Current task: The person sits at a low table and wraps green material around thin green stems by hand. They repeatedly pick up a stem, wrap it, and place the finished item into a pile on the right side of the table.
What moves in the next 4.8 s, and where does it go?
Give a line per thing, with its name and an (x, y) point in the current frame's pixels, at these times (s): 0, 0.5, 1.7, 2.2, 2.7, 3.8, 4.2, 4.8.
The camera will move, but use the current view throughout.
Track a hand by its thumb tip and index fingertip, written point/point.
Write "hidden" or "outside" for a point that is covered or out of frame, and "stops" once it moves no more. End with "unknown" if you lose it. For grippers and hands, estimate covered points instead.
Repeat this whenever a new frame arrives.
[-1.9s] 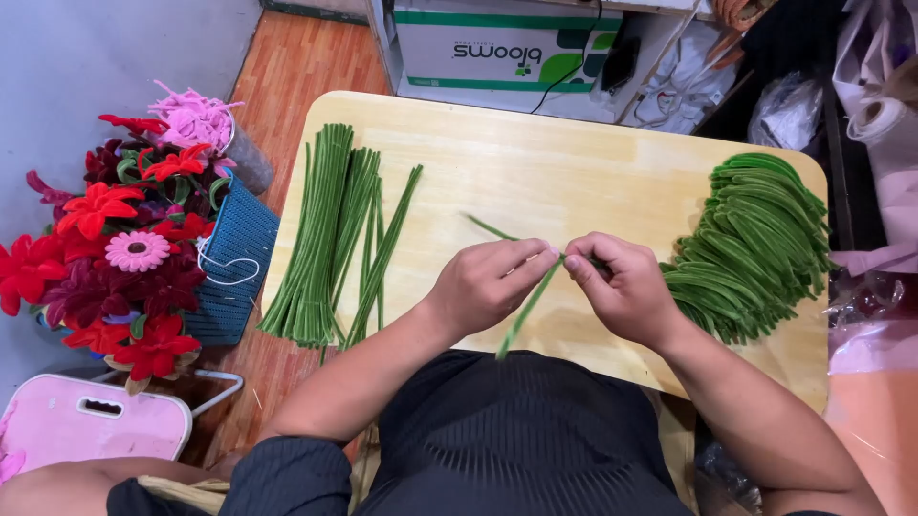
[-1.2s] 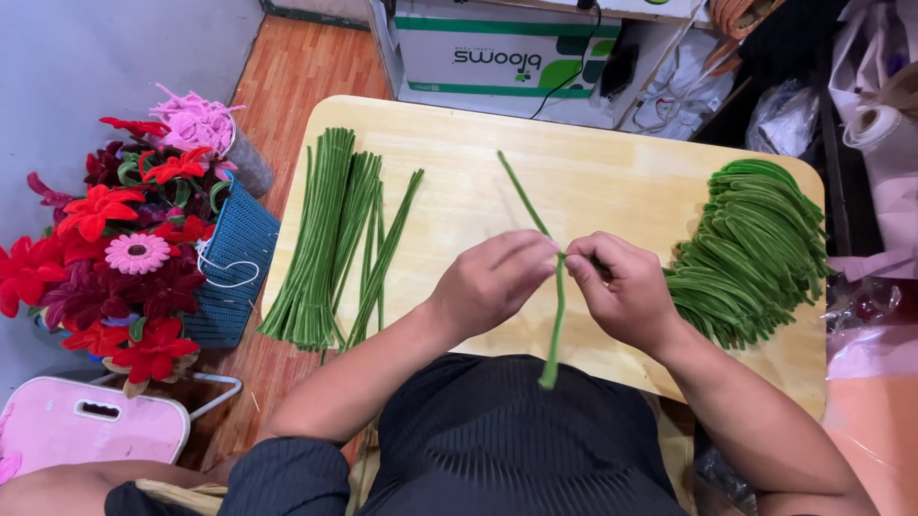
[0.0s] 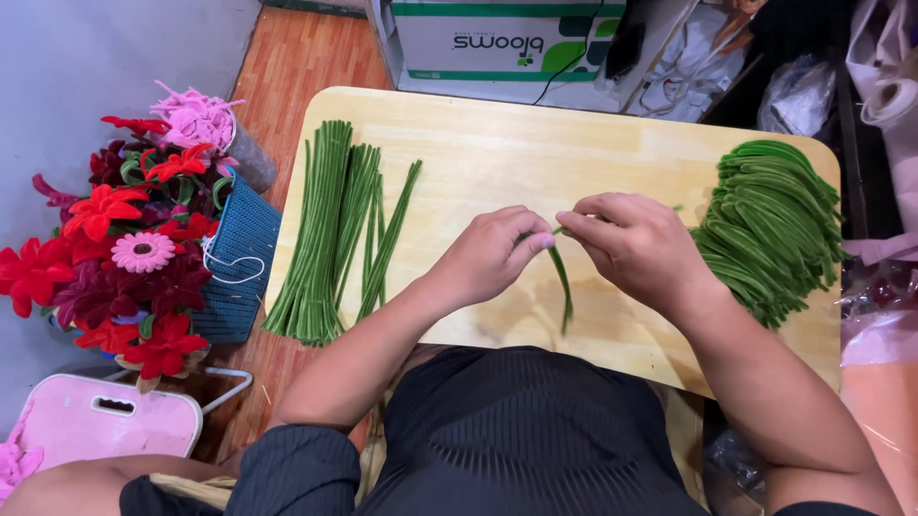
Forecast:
green pipe cleaner leaf: (559, 244) (555, 234) (554, 235) (550, 248) (563, 261) (553, 287) (557, 278) (546, 256)
left hand: (550, 234)/(549, 238) (539, 212)/(539, 221) (547, 233)/(544, 217) (532, 228)/(536, 233) (533, 217)/(539, 219) (525, 259)/(533, 251) (525, 253)/(529, 250) (512, 231)/(515, 232)
right hand: (577, 221)/(571, 224) (554, 235)/(548, 231) (557, 229)/(551, 229) (565, 242)/(562, 250) (552, 246)/(546, 243) (544, 280)/(534, 283) (558, 278)/(549, 273) (581, 273)/(569, 281)

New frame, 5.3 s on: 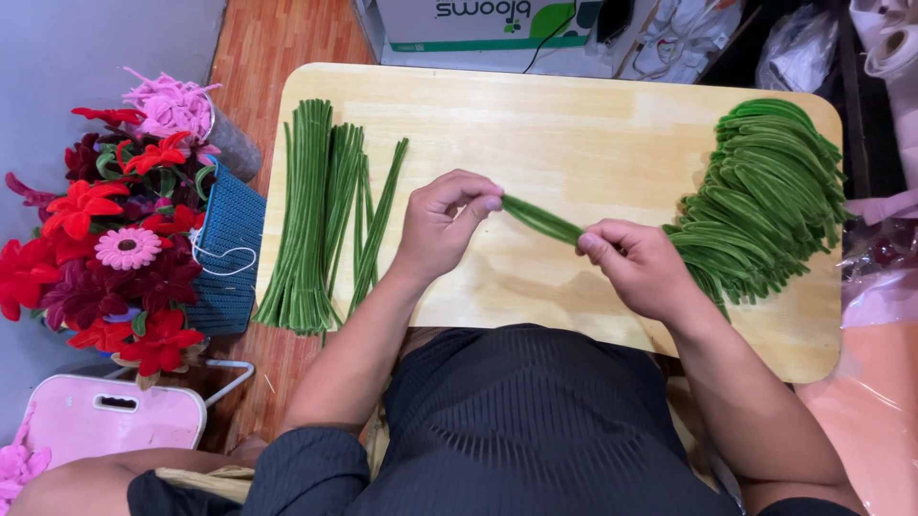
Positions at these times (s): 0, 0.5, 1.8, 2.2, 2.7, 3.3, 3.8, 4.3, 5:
green pipe cleaner leaf: (542, 221) (518, 188) (534, 199) (535, 221) (543, 238) (550, 231) (564, 246) (550, 230) (566, 286)
left hand: (501, 198)/(503, 193) (543, 290)/(567, 191) (477, 185)/(472, 170) (519, 213)/(523, 183) (548, 237)/(540, 255) (540, 225)/(530, 244) (560, 244)/(536, 258) (544, 230)/(530, 237) (554, 283)/(550, 293)
right hand: (583, 233)/(579, 251) (564, 215)/(561, 239) (581, 214)/(585, 214) (572, 229)/(576, 228) (558, 241)/(560, 241) (581, 238)/(583, 236) (576, 208)/(576, 208) (559, 231)/(562, 229) (575, 271)/(572, 275)

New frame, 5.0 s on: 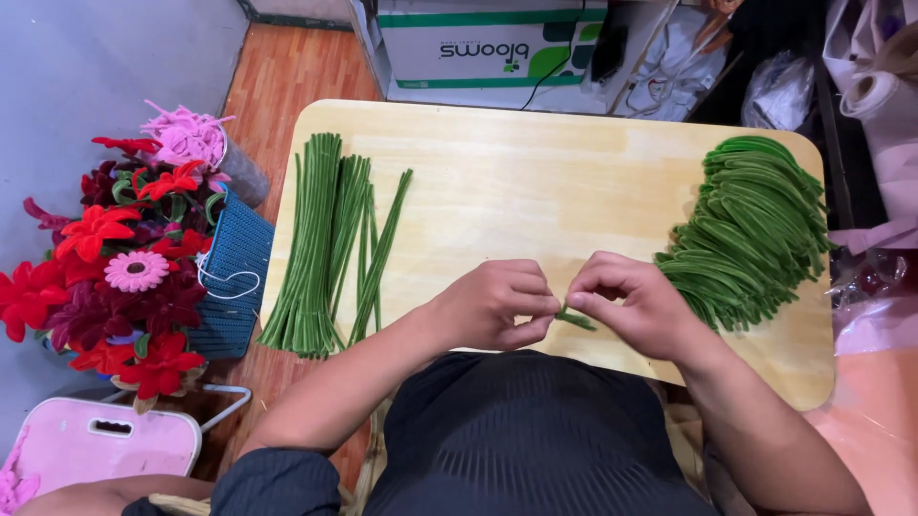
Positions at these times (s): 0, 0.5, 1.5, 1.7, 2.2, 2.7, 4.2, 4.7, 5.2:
green pipe cleaner leaf: (564, 312) (551, 272) (551, 292) (548, 298) (525, 273) (521, 217) (714, 286) hidden hidden
left hand: (552, 309)/(548, 319) (545, 275)/(551, 279) (545, 292)/(527, 305) (545, 299)/(522, 311) (482, 226)/(504, 235) (558, 255)/(563, 249) (468, 240)/(470, 228) (432, 229)/(430, 218) (385, 253)/(379, 235)
right hand: (573, 298)/(570, 302) (562, 277)/(565, 277) (556, 289)/(555, 289) (554, 297)/(548, 309) (565, 288)/(563, 286) (548, 261)/(541, 262) (757, 296)/(785, 278) (698, 279)/(716, 264) (431, 219)/(420, 204)

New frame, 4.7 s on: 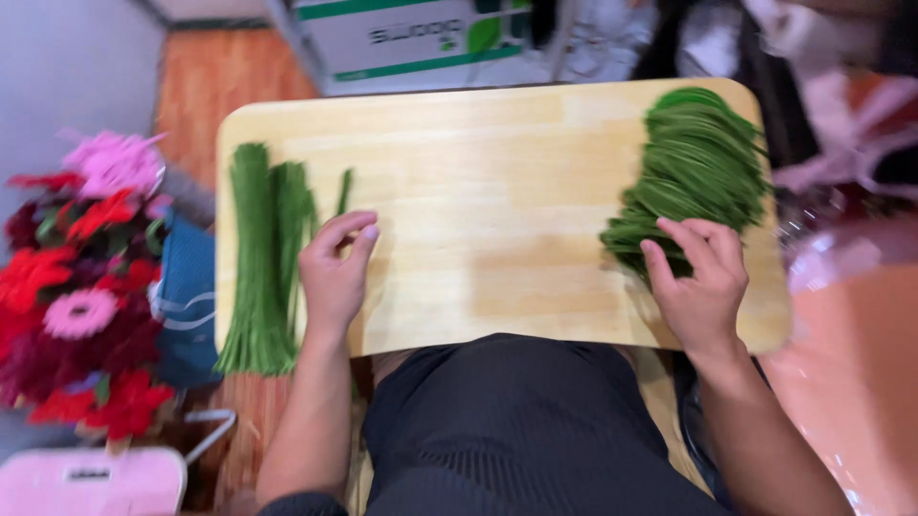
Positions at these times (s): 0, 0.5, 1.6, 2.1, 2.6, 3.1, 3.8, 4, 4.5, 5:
green pipe cleaner stem: hidden (328, 250) (382, 179) (427, 221) (504, 279) (500, 264) (441, 215) (456, 232) (450, 227) (467, 228)
left hand: (375, 228)/(372, 217) (334, 259)/(326, 241) (351, 277)/(323, 251) (331, 169)/(352, 160) (450, 190)/(476, 180) (487, 208)/(518, 203) (394, 172)/(408, 184) (413, 176)/(424, 190) (400, 180)/(411, 193) (459, 243)/(447, 206)
right hand: (649, 240)/(663, 223) (376, 217)/(363, 203) (459, 127)/(457, 130) (519, 259)/(512, 242) (537, 234)/(527, 235) (489, 231)/(483, 241) (485, 260)/(479, 249) (489, 254)/(483, 261) (486, 249)/(486, 231) (485, 233)/(479, 207)

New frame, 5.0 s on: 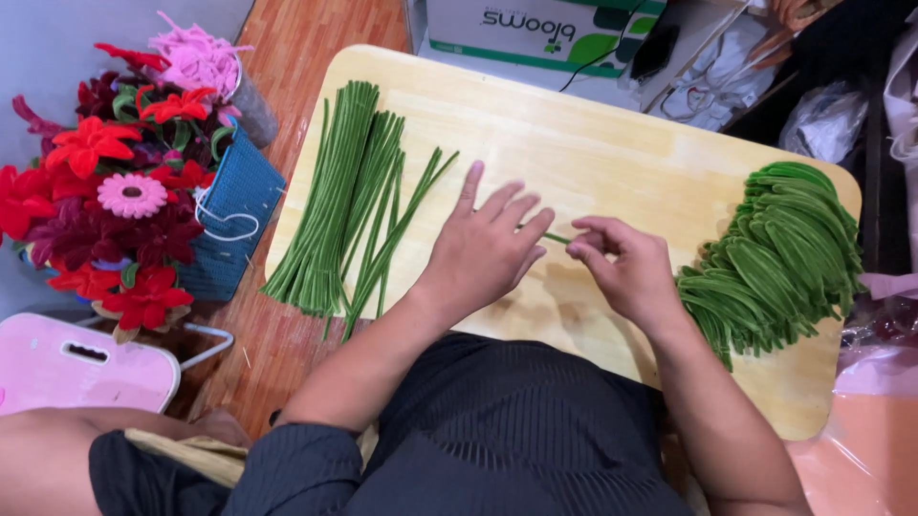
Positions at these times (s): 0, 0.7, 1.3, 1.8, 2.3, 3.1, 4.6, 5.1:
green pipe cleaner stem: (554, 238) hidden hidden (526, 223) (545, 230) (495, 181) (602, 245) (574, 265)
green pipe cleaner stem: (394, 241) (413, 196) (607, 107) (577, 231) (595, 264) (559, 230) (600, 301) (703, 228)
left hand: (546, 250)/(550, 211) (417, 213)/(421, 215) (423, 205)/(430, 204) (531, 196)/(521, 187) (555, 216)/(549, 209) (490, 171)/(494, 168) (606, 243)/(614, 238) (614, 260)/(617, 253)
right hand: (570, 249)/(574, 221) (434, 161)/(436, 173) (725, 41)/(702, 49) (559, 218)/(544, 204) (568, 221)/(566, 213) (620, 301)/(625, 270) (622, 225)/(613, 208) (789, 176)/(782, 160)

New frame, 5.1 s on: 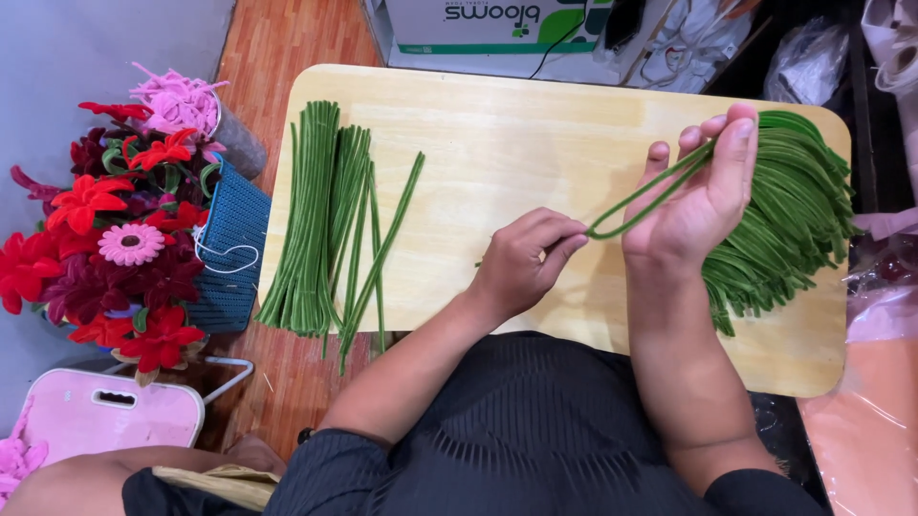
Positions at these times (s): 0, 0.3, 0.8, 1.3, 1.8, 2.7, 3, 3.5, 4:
green pipe cleaner stem: (545, 249) (532, 226) (511, 238) (520, 247) (535, 308) (497, 257) (500, 278) (543, 258) (539, 263)
green pipe cleaner stem: (653, 195) (637, 188) (618, 192) (556, 246) (562, 304) (565, 249) (574, 254) (572, 247) (554, 260)
left hand: (584, 239)/(586, 231) (555, 216)/(562, 200) (542, 214)/(546, 219) (548, 246)/(555, 242) (519, 298)/(531, 297) (550, 250)/(549, 249) (545, 249)/(549, 252) (544, 244)/(537, 249) (548, 254)/(543, 273)
right hand: (745, 127)/(736, 111) (734, 143)/(726, 136) (703, 159)/(726, 138) (568, 241)/(568, 246) (564, 303)/(564, 311) (559, 246)/(555, 247) (560, 252)/(558, 255) (562, 245)/(560, 247) (571, 252)/(568, 264)

